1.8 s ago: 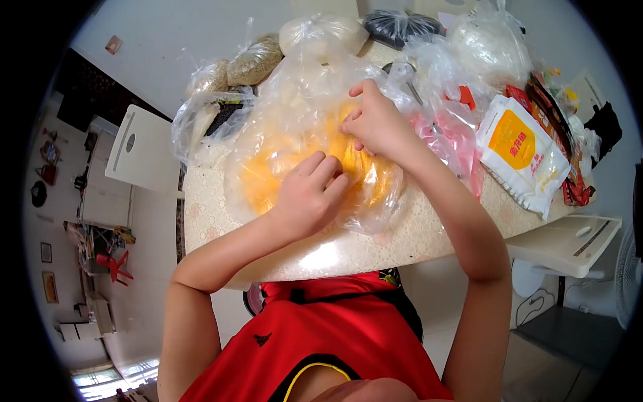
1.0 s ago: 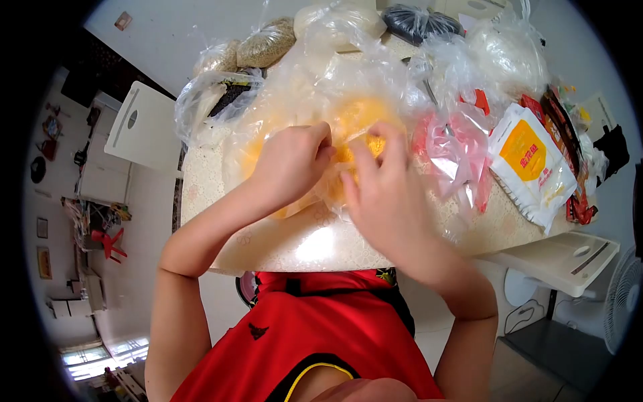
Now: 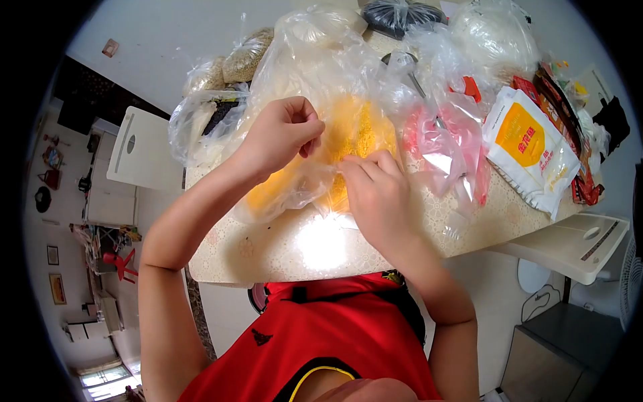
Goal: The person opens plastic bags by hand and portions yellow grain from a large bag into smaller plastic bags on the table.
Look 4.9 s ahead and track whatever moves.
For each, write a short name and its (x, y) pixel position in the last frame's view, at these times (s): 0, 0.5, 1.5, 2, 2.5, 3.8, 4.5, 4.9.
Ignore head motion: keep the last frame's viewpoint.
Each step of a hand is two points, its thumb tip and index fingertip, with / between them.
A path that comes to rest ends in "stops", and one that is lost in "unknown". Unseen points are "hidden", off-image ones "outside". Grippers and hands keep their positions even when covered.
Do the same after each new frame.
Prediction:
small clear bag of yellow grain: (360, 146) (349, 158) (357, 173) stops
large clear bag of yellow grain: (286, 136) (285, 133) (278, 139) (272, 137) stops
left hand: (323, 125)/(313, 130) (327, 108)/(319, 113) (327, 114)/(318, 116) (318, 139)/(333, 132) (323, 142)/(322, 134) (324, 142)/(330, 124) (316, 140)/(334, 114) (319, 141)/(328, 111)
right hand: (350, 183)/(345, 166) (356, 165)/(349, 145) (351, 123)/(355, 108) (353, 116)/(352, 112) (354, 115)/(351, 113) (344, 126)/(340, 111) (351, 127)/(328, 109) (347, 126)/(340, 113)

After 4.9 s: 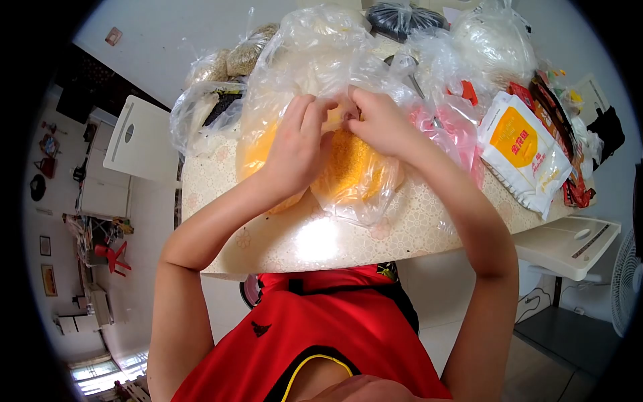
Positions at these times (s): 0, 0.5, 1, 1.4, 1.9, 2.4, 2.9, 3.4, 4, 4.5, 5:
small clear bag of yellow grain: (358, 166) (351, 156) (354, 140) (351, 141) (353, 147) (355, 135) (354, 116) (305, 41) (296, 61) stops
large clear bag of yellow grain: (276, 131) (263, 142) (257, 149) (263, 150) stops
spare small clear plastic bag: (452, 143) (452, 143) (452, 143) (452, 143) (452, 143) (452, 143) (452, 143) (452, 143) (452, 143) (444, 154) (415, 147)
left hand: (324, 133)/(335, 105) (287, 129)/(294, 104) (214, 137)/(212, 128) (245, 141)/(233, 131) (346, 105)/(349, 88) (325, 64)/(321, 64) (264, 60)/(264, 74) outside (222, 8)/(230, 20) (203, 131)/(204, 147) (410, 191)/(414, 176)
right hand: (351, 121)/(344, 108) (348, 121)/(338, 101) (375, 218)/(362, 197) (362, 215)/(357, 207) (348, 208)/(354, 207) (398, 176)/(390, 160) (396, 51)/(405, 31) outside (309, 5)/(303, 1) (451, 132)/(465, 133) (402, 155)/(407, 156)

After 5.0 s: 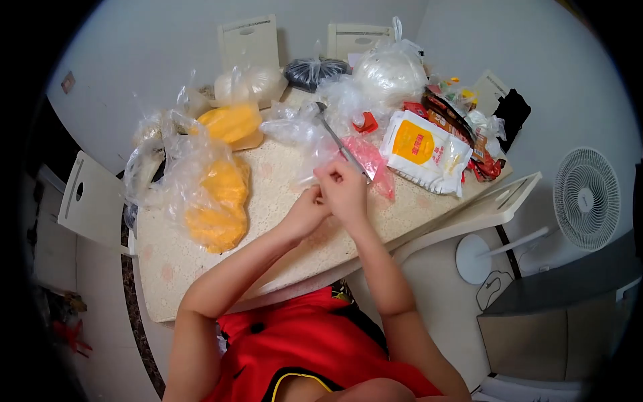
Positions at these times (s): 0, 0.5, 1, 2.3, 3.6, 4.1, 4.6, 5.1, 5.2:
large clear bag of yellow grain: (209, 191) (209, 191) (209, 191) (213, 193) (201, 192) (181, 185) (186, 190) (198, 169) (179, 177)
spare small clear plastic bag: (332, 171) (301, 230) (241, 266) (239, 171) (272, 103) (202, 134) (165, 156) (256, 82) (274, 102)
left hand: (333, 201)/(335, 191) (283, 235)/(282, 238) (266, 274)/(260, 265) (202, 215)/(194, 194) (180, 81)/(187, 66) (146, 27)/(153, 24) (227, 176)/(207, 134) (173, 135)/(181, 137) (150, 141)/(158, 148)
right hand: (321, 172)/(325, 173) (307, 253)/(316, 226) (265, 268)/(268, 266) (185, 135)/(201, 115) (229, 54)/(228, 47) (143, 85)/(155, 88) (105, 123)/(110, 127) (218, 12)/(250, 21) (241, 35)/(263, 41)

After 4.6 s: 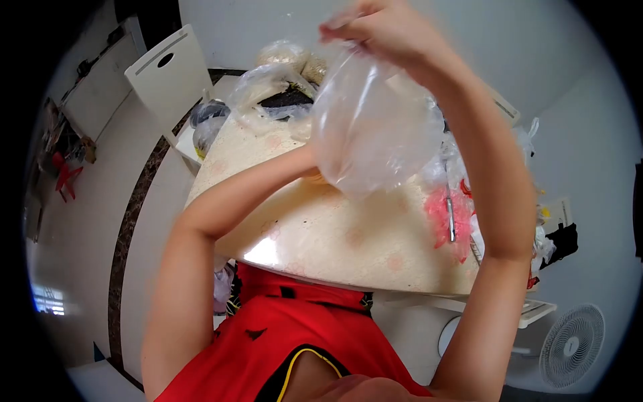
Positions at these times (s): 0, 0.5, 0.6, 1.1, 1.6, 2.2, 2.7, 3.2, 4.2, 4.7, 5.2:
large clear bag of yellow grain: (327, 151) (332, 132) (319, 129) (221, 178) (245, 200) (245, 205) (251, 210) (237, 205) (235, 199) (237, 195) (228, 205)
spare small clear plastic bag: (377, 126) (464, 126) (458, 146) (344, 141) (330, 163) (299, 182) (280, 202) (255, 174) (244, 162) (240, 162) (232, 171)
left hand: (376, 169)/(378, 117) (339, 89)/(344, 97) (323, 79)/(327, 92) (239, 138)/(246, 136) (284, 158)/(270, 115) (288, 155)/(289, 154) (281, 160)/(291, 149) (267, 145)/(263, 140) (233, 128)/(241, 129) (221, 126)/(233, 121) (212, 166)/(209, 143)
right hand: (331, 30)/(324, 36) (479, 44)/(478, 64) (473, 73)/(470, 84) (366, 103)/(361, 100) (342, 130)/(323, 124) (309, 155)/(303, 121) (297, 152)/(276, 140) (241, 183)/(234, 142) (254, 210)/(248, 200) (276, 209)/(271, 201) (273, 223)/(270, 212)

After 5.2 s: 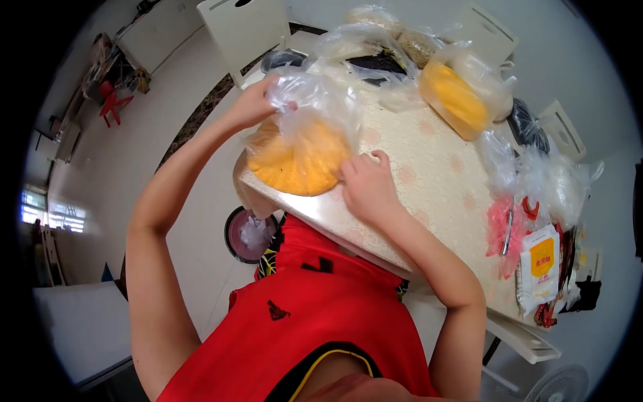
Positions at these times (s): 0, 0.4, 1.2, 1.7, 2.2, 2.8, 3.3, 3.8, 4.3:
large clear bag of yellow grain: (298, 154) (294, 162) (404, 128) (414, 138) (442, 105) (427, 156) (419, 168) (414, 172) (440, 156)
spare small clear plastic bag: (313, 119) (291, 129) (412, 113) (425, 125) (444, 120) (430, 155) (421, 166) (421, 173) (456, 157)
left hand: (291, 109)/(291, 85) (246, 166)/(246, 125) (378, 76)/(376, 73) (373, 138)/(405, 112) (428, 73)/(416, 72) (384, 100)/(383, 94) (378, 157)/(371, 132) (375, 172)/(364, 167) (391, 104)/(369, 98)
right hand: (346, 185)/(346, 172) (337, 177)/(340, 145) (449, 102)/(448, 110) (436, 165)/(441, 144) (481, 113)/(479, 113) (471, 153)/(472, 144) (454, 163)/(448, 152) (443, 151)/(442, 149) (489, 148)/(493, 147)

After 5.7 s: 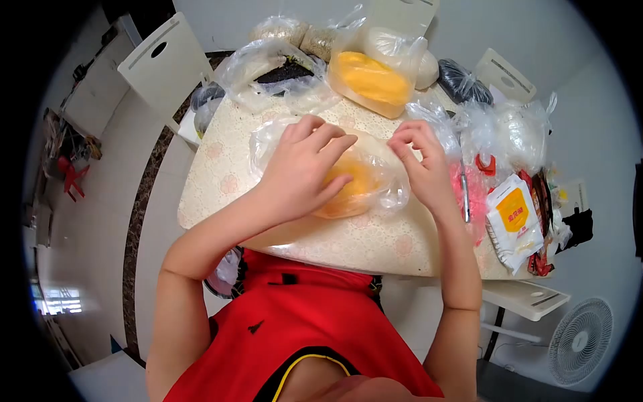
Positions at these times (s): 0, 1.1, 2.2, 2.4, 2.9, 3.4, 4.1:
large clear bag of yellow grain: (344, 183) (326, 176) (331, 159) (331, 158) (326, 170) (322, 170) (323, 181)
left hand: (338, 166)/(346, 151) (264, 154)/(258, 155) (276, 84)/(280, 78) (276, 80)/(280, 79) (303, 117)/(308, 118) (293, 85)/(292, 89) (287, 142)/(287, 143)
right hand: (385, 154)/(397, 149) (394, 151)/(390, 152) (430, 79)/(416, 94) (431, 80)/(414, 100) (376, 137)/(376, 128) (397, 125)/(396, 117) (358, 260)/(355, 247)

